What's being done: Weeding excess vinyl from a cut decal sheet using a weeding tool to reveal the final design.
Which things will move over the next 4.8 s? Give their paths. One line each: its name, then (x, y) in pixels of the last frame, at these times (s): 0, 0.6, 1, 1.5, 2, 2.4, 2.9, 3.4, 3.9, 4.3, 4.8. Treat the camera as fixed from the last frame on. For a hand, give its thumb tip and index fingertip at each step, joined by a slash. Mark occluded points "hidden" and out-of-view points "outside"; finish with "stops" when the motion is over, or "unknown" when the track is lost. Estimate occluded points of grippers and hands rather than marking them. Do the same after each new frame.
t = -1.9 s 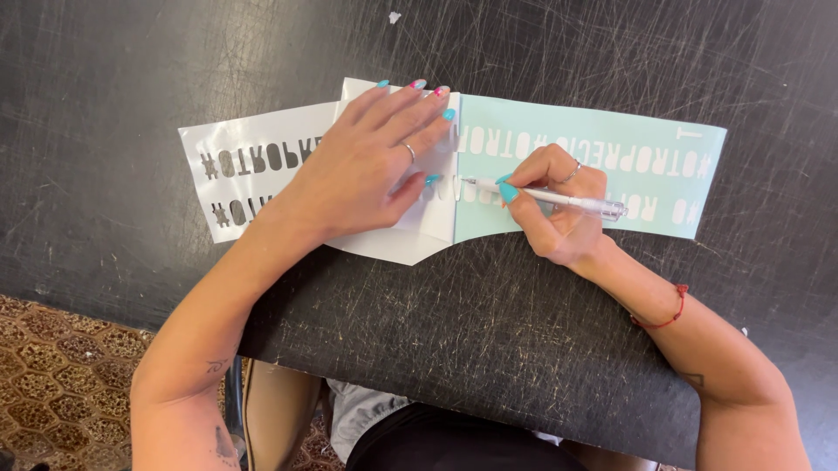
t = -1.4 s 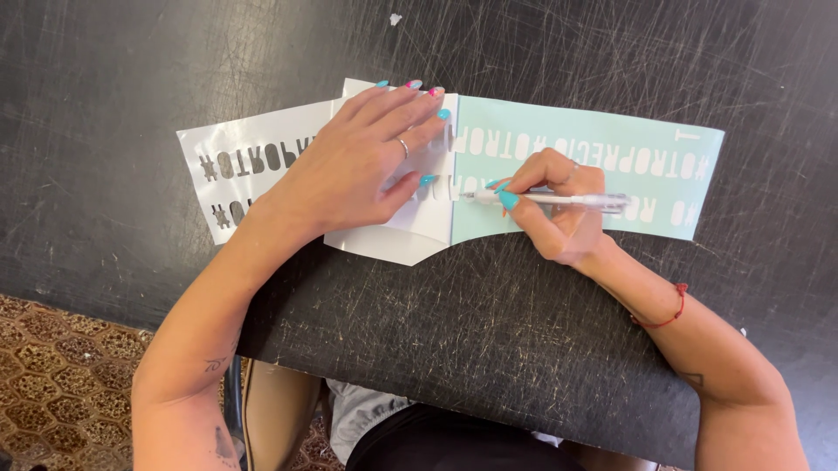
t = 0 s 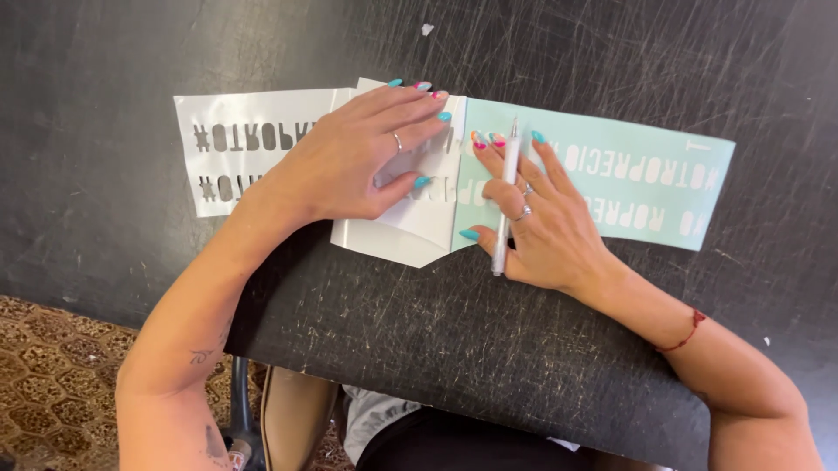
white weeding pen: (507, 196) (509, 220) (504, 229) (515, 202) (500, 184) (503, 186) (498, 186) (494, 189) (488, 190) stops
white excess vinyl with letter cutouts: (318, 157) (312, 157) (311, 156) (309, 155) (303, 154) (297, 156) (293, 159) (293, 169) stops
mint green decal backing sheet: (592, 179) (588, 163) (585, 165) (582, 165) stops
left hand: (414, 178)/(443, 119) (413, 179)/(437, 122) (410, 178)/(436, 125) (407, 177)/(433, 123) (395, 180)/(420, 120) (387, 178)/(413, 122) (387, 184)/(408, 130) (384, 189)/(403, 133) stops
right hand: (472, 224)/(491, 199) (474, 243)/(494, 225) (469, 242)/(482, 225) (465, 224)/(492, 202) (464, 207)/(483, 182) (465, 209)/(485, 183) (467, 205)/(485, 188) (473, 203)/(479, 186) (473, 198)/(479, 196) stops

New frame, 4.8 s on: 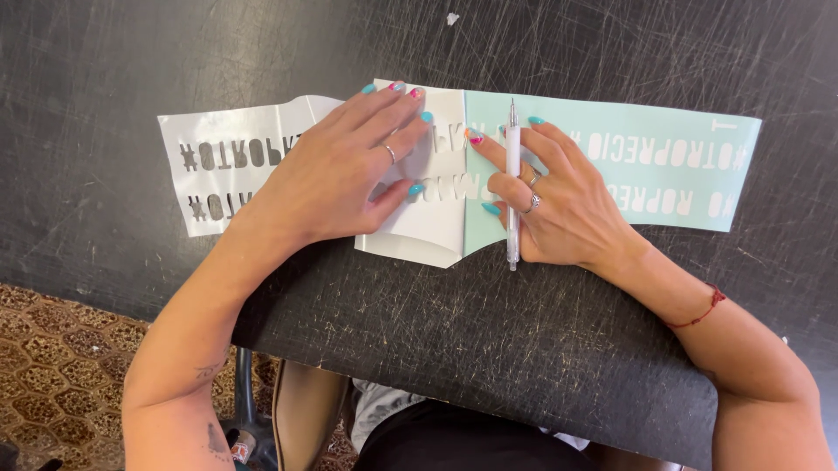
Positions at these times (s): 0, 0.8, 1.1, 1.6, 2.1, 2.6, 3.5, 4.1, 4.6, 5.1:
white weeding pen: (512, 186) (509, 186) (512, 185) (514, 192) (522, 203) (516, 232) (513, 221) stops
white excess vinyl with letter cutouts: (314, 164) (324, 176) (323, 186) (321, 184) (318, 171) (316, 168) (315, 165) (313, 163) (313, 163) (315, 180)
left hand: (405, 187)/(422, 126) (408, 193)/(428, 135) (409, 196)/(417, 136) (401, 194)/(416, 133) (395, 185)/(415, 123) (393, 183)/(416, 122) (391, 180)/(417, 122) (392, 179)/(417, 118) (395, 182)/(420, 122) (389, 194)/(408, 132)
right hand: (500, 193)/(503, 187) (502, 191)/(504, 186) (503, 192)/(501, 187) (496, 201)/(501, 197) (491, 214)/(495, 205) (488, 235)/(493, 231) (488, 223)/(501, 221) (490, 231)/(496, 225) (492, 224)/(498, 224) (491, 224)/(498, 222)

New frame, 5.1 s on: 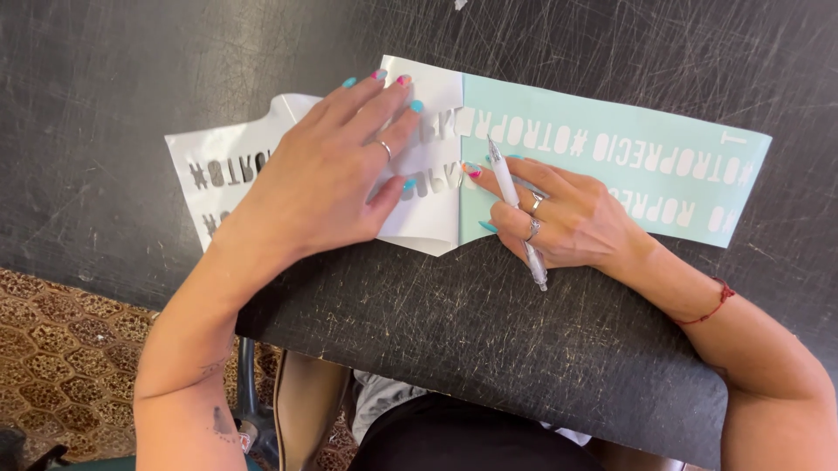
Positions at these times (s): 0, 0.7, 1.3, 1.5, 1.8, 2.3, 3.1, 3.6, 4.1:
white weeding pen: (516, 213) (515, 223) (523, 217) (511, 210) (512, 201) (497, 163) (492, 170) (503, 194) (499, 197)
white excess vinyl with letter cutouts: (318, 166) (313, 153) (302, 145) (301, 147) (299, 148) (297, 153) (323, 200) (312, 189) (309, 184)
left hand: (393, 182)/(414, 118) (382, 170)/(406, 111) (371, 162)/(405, 109) (374, 166)/(404, 109) (375, 164)/(405, 109) (375, 166)/(404, 111) (397, 197)/(398, 139) (379, 188)/(392, 132) (379, 186)/(394, 127)
right hand: (496, 214)/(504, 212) (486, 231)/(503, 224) (489, 232)/(507, 214) (483, 220)/(495, 204) (475, 226)/(497, 211) (462, 186)/(470, 118) (467, 183)/(477, 162) (487, 193)/(469, 169) (485, 198)/(480, 187)

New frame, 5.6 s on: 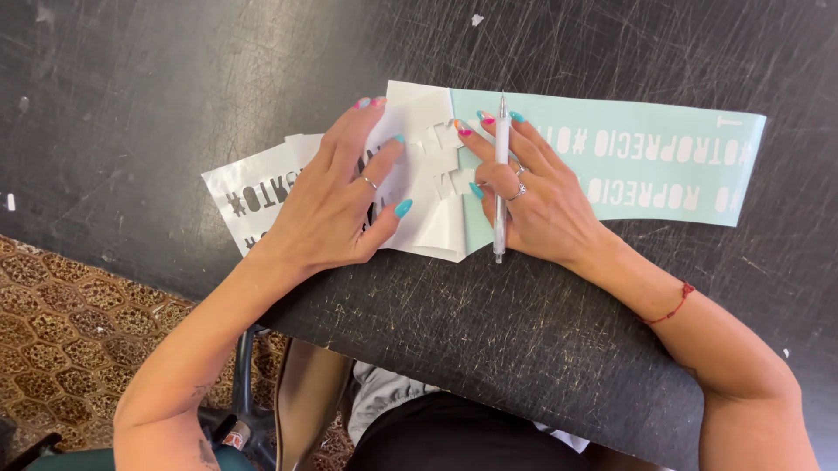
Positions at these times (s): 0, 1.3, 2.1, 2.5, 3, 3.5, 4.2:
white weeding pen: (501, 179) (627, 108) (570, 51) (562, 57) (570, 52) (563, 59) (570, 56)
white excess vinyl with letter cutouts: (335, 191) (334, 191) (353, 155) (340, 148) stops
left hand: (395, 197)/(395, 151) (359, 158)/(373, 135) (378, 130)/(394, 104) (367, 127)/(385, 95) (364, 126)/(388, 95) (363, 129)/(389, 95) (369, 132)/(394, 99)
right hand: (485, 182)/(484, 179) (581, 91)/(564, 60) (501, 71)/(522, 66) (493, 74)/(519, 68) (504, 62)/(528, 61) (498, 67)/(522, 65) (505, 61)/(526, 63)

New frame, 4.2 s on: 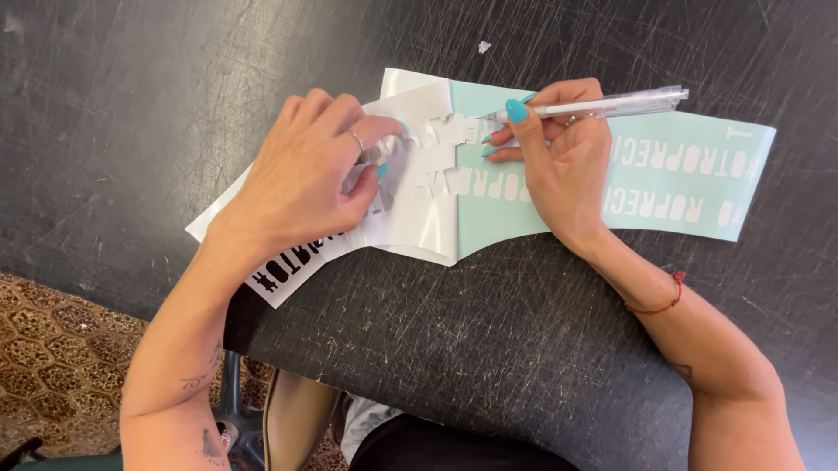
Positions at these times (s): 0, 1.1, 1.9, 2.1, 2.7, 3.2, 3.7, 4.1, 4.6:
white weeding pen: (584, 106) (556, 121) (586, 112) (582, 112) (583, 113) (573, 115) (571, 119) (574, 119) (586, 114)
white excess vinyl with letter cutouts: (333, 188) (332, 185) (333, 177) (331, 173) stops
left hand: (368, 171)/(396, 137) (317, 156)/(354, 115) (449, 121)/(448, 135) (470, 133)/(441, 140) (459, 133)/(440, 139) (451, 135)/(440, 139) (457, 124)/(467, 112) (471, 132)/(480, 120) (465, 124)/(479, 124)
right hand: (515, 106)/(536, 108) (489, 129)/(509, 130) (518, 113)/(538, 114) (514, 114)/(533, 116) (513, 117)/(534, 116) (505, 121)/(521, 122) (505, 124)/(522, 124) (506, 125)/(521, 126) (515, 123)/(533, 128)

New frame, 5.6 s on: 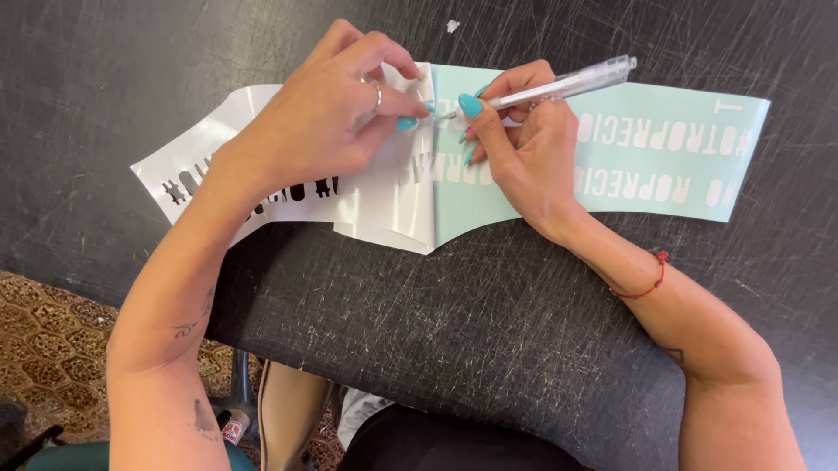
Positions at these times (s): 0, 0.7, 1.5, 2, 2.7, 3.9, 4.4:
white weeding pen: (540, 90) (527, 93) (527, 94) (486, 172) (433, 190) (435, 189) (489, 138)
white excess vinyl with letter cutouts: (288, 156) (287, 156) (280, 163) (277, 172) (257, 178) (255, 176) (265, 183)
left hand: (400, 114)/(428, 119) (379, 128)/(413, 133) (360, 135)/(400, 142) (336, 150)/(391, 130) (344, 164)/(379, 143) (335, 159)/(364, 112) (341, 168)/(381, 116)
right hand: (466, 101)/(487, 104) (460, 104)/(476, 108) (455, 108)/(473, 108) (453, 140)/(449, 128) (428, 174)/(409, 143) (426, 179)/(412, 138) (471, 121)/(446, 108)

